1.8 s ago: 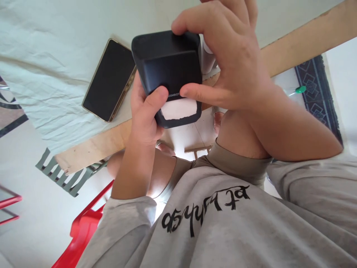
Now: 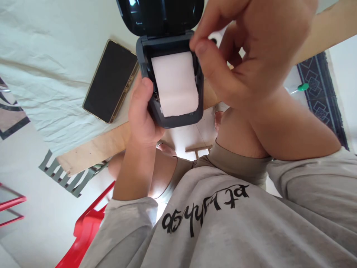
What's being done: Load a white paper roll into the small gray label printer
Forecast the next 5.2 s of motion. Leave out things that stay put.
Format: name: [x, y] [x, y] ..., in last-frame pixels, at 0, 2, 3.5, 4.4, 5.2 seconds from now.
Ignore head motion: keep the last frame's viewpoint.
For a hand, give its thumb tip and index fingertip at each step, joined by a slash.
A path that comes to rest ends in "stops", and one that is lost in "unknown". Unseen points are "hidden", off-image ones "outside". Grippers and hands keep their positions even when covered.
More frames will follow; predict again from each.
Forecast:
thin white paper roll: [175, 78] [248, 14] hidden [254, 6] [254, 6]
thick white paper roll: [215, 40] [215, 40] hidden [176, 68] [170, 80]
left hand: [139, 71]/[163, 70] [125, 61]/[155, 62] [154, 69]/[162, 60] [166, 76]/[164, 61] [155, 70]/[165, 67]
right hand: [200, 36]/[190, 46] [247, 27]/outside unknown

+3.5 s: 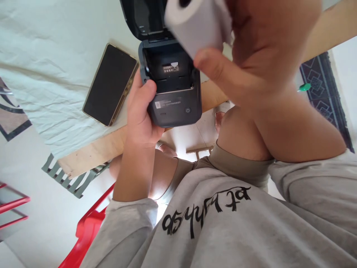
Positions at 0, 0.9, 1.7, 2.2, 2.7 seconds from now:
small gray label printer: [170, 71] [175, 73] [172, 69] [172, 70] [173, 81]
thick white paper roll: hidden [175, 72] [169, 85] [176, 88] [181, 106]
left hand: [152, 74]/[161, 64] [165, 80]/[163, 65] [153, 75]/[164, 71] [176, 97]/[163, 73] [177, 102]/[160, 76]

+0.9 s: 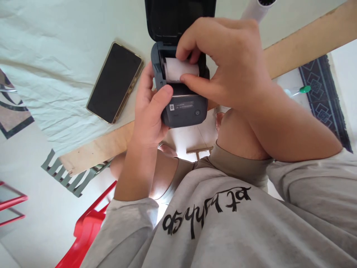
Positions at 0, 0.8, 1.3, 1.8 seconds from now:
small gray label printer: [180, 71] [178, 66] [178, 69] [177, 79]
thick white paper roll: [180, 70] [174, 82] [181, 85] [185, 103]
left hand: [170, 78]/[167, 63] [160, 72]/[169, 68] [180, 94]/[168, 71] [182, 100]/[165, 75]
right hand: [188, 76]/[179, 60] [183, 78]/[186, 92] unknown

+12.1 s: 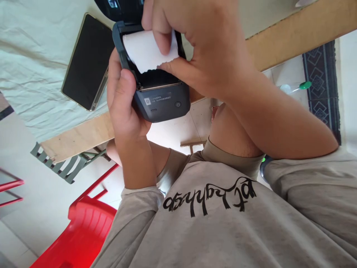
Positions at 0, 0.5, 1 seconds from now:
small gray label printer: [152, 63] [152, 56] [156, 67]
thin white paper roll: [148, 49] [156, 78] [170, 95]
left hand: [117, 83]/[135, 48] [149, 115]/[125, 41] [153, 116]/[113, 30]
right hand: [166, 46]/[165, 54] [178, 101]/[171, 91] outside/[191, 31]

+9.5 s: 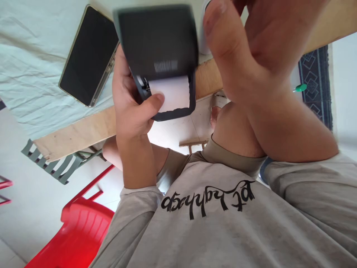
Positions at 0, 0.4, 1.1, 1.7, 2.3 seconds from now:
small gray label printer: [160, 63] [158, 65] [158, 66] [154, 63] [151, 64]
thick white paper roll: [170, 92] [173, 102] [169, 102] [166, 100] [162, 101]
left hand: [148, 114]/[128, 39] [133, 101]/[136, 44] [143, 92]/[145, 47] [117, 67]/[139, 44] [117, 71]/[126, 43]

